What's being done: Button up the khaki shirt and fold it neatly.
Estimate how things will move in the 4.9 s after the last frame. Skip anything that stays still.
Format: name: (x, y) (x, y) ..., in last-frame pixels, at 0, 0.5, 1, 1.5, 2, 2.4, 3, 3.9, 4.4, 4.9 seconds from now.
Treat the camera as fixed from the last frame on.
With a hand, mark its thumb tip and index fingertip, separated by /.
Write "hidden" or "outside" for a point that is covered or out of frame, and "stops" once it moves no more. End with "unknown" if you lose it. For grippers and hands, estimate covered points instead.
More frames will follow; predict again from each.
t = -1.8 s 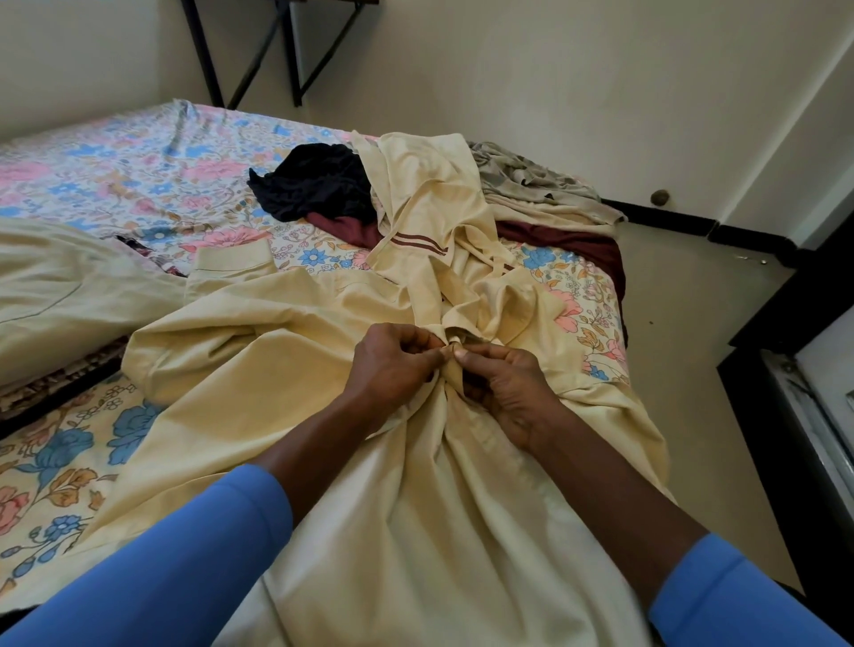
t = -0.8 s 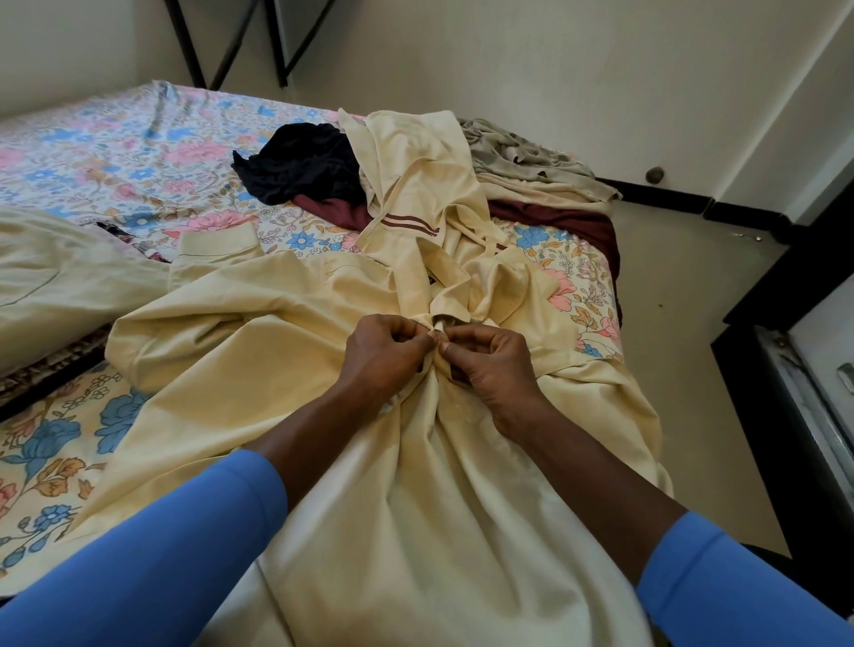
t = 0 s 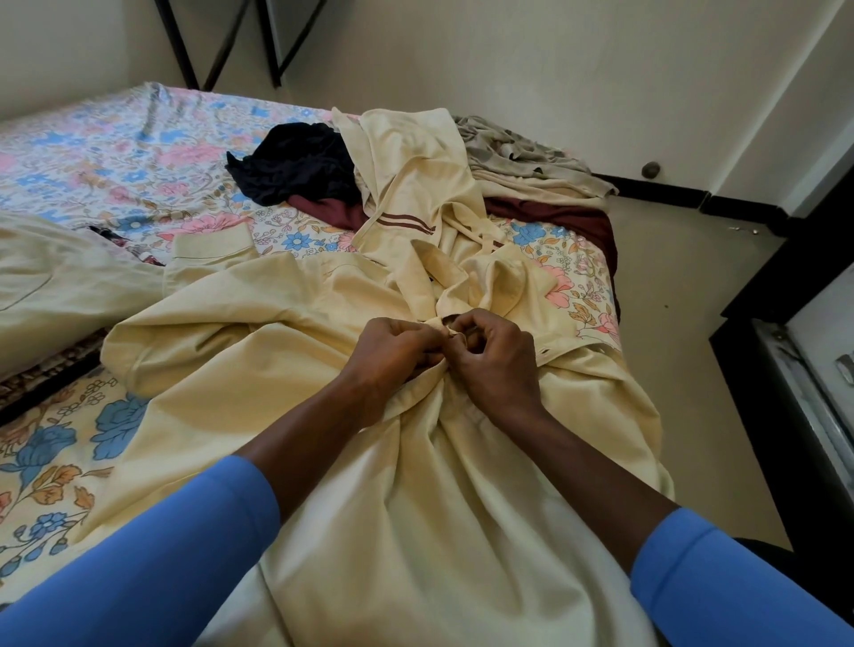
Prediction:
khaki long-sleeved button-up shirt: (424, 427) (419, 423) (418, 408) (431, 360) (424, 378) (431, 394) (438, 399) (440, 389) (432, 388) (432, 372)
left hand: (443, 339)/(450, 349) (435, 334)/(438, 346) (423, 246)/(402, 232) (419, 232)/(408, 220) (413, 285)/(414, 273) (455, 313)/(452, 310) (461, 323)/(461, 312) (468, 311)/(471, 304) (460, 311)/(452, 303) (458, 256)/(411, 246)
right hand: (446, 333)/(449, 331) (449, 331)/(439, 335) (443, 320)/(447, 312) (489, 310)/(484, 308) (476, 302)/(477, 313) (447, 325)/(448, 325) (455, 331)/(458, 327) (473, 311)/(476, 319) (459, 316)/(460, 308) (470, 294)/(466, 304)

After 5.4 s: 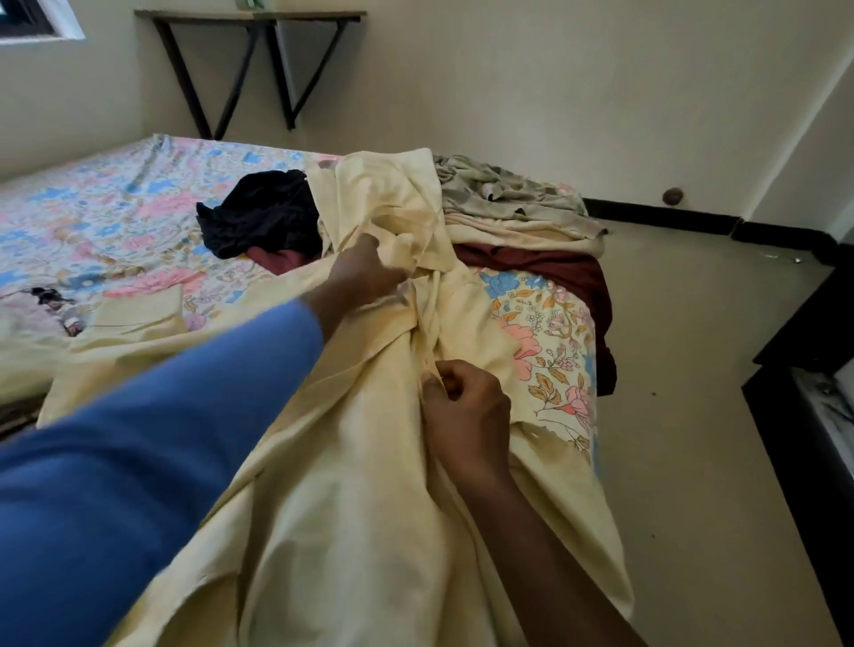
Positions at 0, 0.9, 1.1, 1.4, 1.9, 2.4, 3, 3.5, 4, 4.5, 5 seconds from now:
khaki long-sleeved button-up shirt: (380, 407) (384, 430) (389, 425) (390, 420) (392, 428) (395, 425) (389, 424) (396, 427) (390, 427) (394, 428) (395, 431)
left hand: (406, 273)/(383, 252) (396, 375)/(386, 373) (395, 375)/(388, 368) (396, 368)/(395, 370) (394, 371)/(392, 379) (400, 372)/(400, 383) (397, 368)/(399, 380) (396, 385)/(414, 375) (397, 389)/(390, 382) (399, 373)/(394, 367) (395, 376)/(395, 373)
right hand: (433, 369)/(432, 361) (400, 362)/(402, 376) (392, 368)/(400, 370) (391, 365)/(401, 365) (402, 375)/(406, 367) (405, 378)/(406, 361) (405, 374)/(405, 362) (414, 376)/(412, 371) (412, 376)/(412, 373) (404, 383)/(412, 377) (412, 373)/(422, 370)

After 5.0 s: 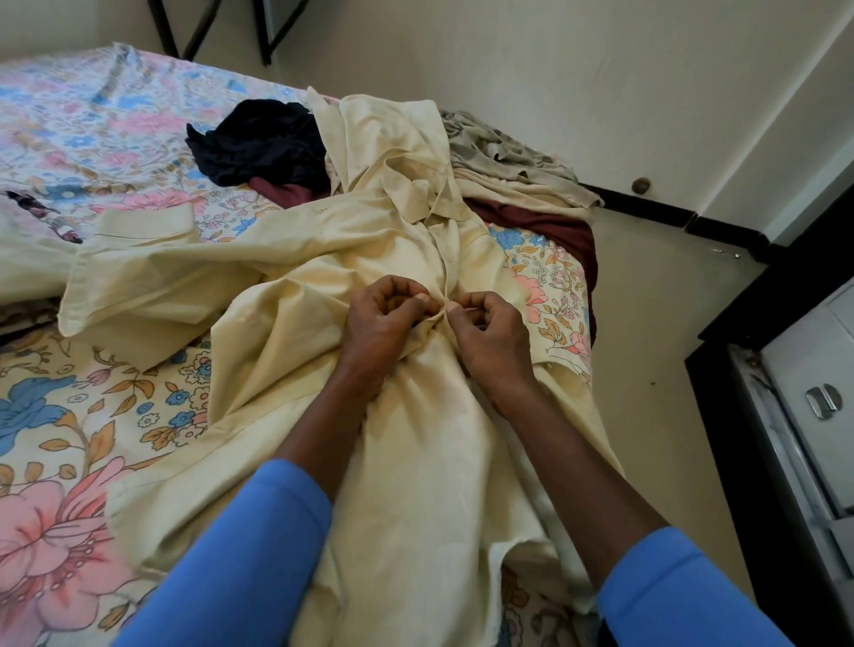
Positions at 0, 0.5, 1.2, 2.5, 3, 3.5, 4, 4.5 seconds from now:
khaki long-sleeved button-up shirt: (427, 358) (404, 369) (380, 341) (392, 343) (388, 332) (386, 331) (394, 363) (370, 379)
left hand: (431, 306)/(430, 303) (397, 311)/(403, 299) (421, 381)/(434, 360) (441, 384)/(432, 363) (440, 360)/(445, 356) (439, 364)/(426, 351) (396, 454)/(379, 456) (335, 371)/(352, 366)
right hand: (447, 304)/(453, 303) (487, 339)/(490, 337) (436, 387)/(440, 375) (450, 379)/(453, 363) (461, 361)/(456, 353) (454, 352)/(450, 365) (455, 428)/(458, 419) (447, 443)/(449, 445)

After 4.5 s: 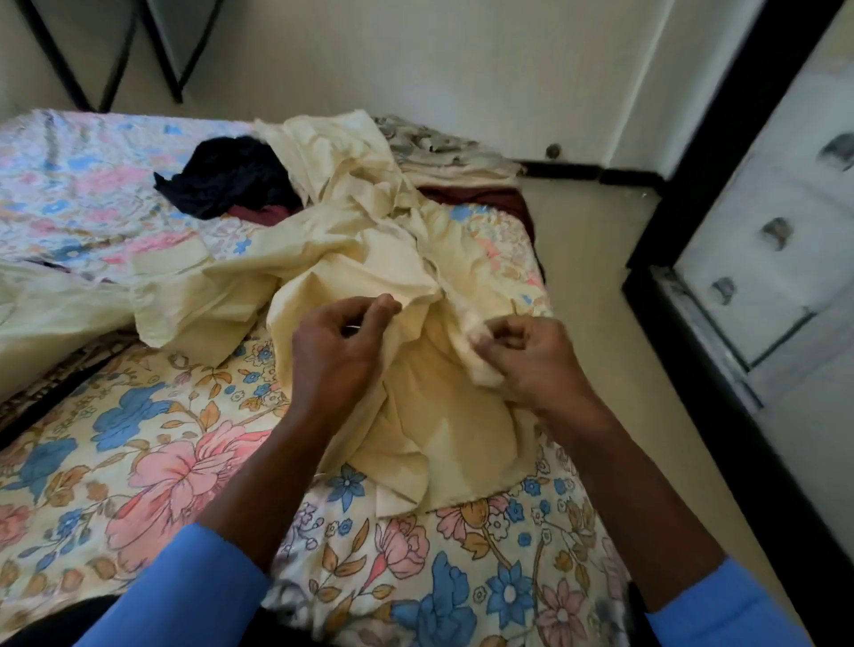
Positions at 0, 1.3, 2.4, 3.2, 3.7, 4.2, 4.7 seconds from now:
khaki long-sleeved button-up shirt: (407, 304) (384, 323) (379, 316) (358, 310) (386, 328) (403, 342) (406, 338)
left hand: (387, 299)/(394, 298) (430, 386)/(433, 364) (432, 388)/(438, 378) (394, 377)/(378, 362) (460, 429)/(464, 431) (465, 464)/(473, 455) (488, 436)/(490, 428)
right hand: (465, 336)/(467, 337) (443, 394)/(450, 379) (454, 390)/(443, 391) (431, 421)/(454, 430) (479, 447)/(465, 446) (480, 474)/(478, 462) (492, 450)/(496, 437)

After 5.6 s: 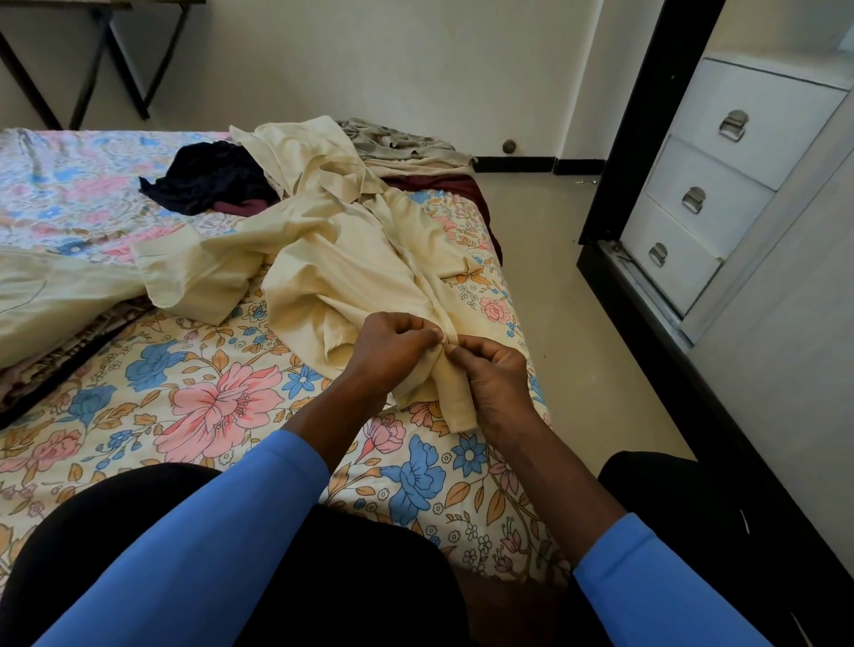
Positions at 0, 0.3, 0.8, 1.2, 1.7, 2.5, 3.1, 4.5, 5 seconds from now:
khaki long-sleeved button-up shirt: (370, 272) (369, 272) (372, 273) (373, 273) (369, 275) (370, 276) (364, 276) (345, 270) (347, 274)
left hand: (436, 332)/(439, 339) (439, 334)/(438, 333) (446, 335)/(443, 336) (450, 345)/(446, 345) (443, 340)/(444, 339) (445, 352)/(453, 355) (440, 336)/(439, 346) (285, 271)/(277, 261) (276, 263)/(266, 264)
right hand: (444, 347)/(449, 342) (441, 349)/(448, 348) (448, 347)/(450, 338) (446, 348)/(452, 340) (451, 343)/(452, 332) (451, 351)/(457, 349) (452, 338)/(446, 339) (285, 167)/(289, 165) (272, 213)/(267, 220)

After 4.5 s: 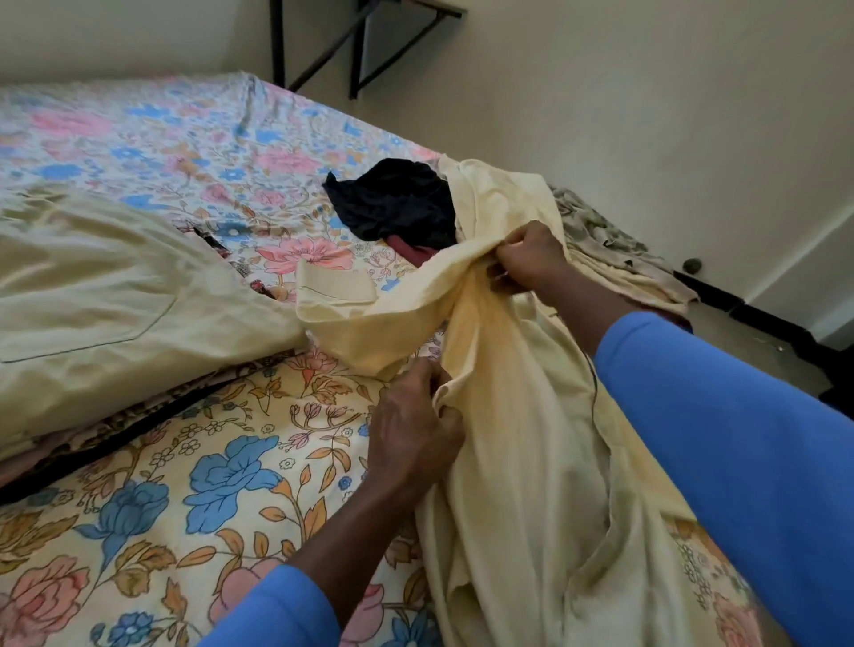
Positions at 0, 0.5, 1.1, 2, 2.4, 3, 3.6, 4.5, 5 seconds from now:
khaki long-sleeved button-up shirt: (527, 434) (528, 441) (557, 454) hidden outside outside outside outside outside
left hand: (453, 408)/(450, 390) (448, 391)/(433, 384) (467, 257)/(448, 287) unknown
right hand: (504, 250)/(508, 247) (460, 298)/(449, 300) (622, 184)/(628, 191) unknown

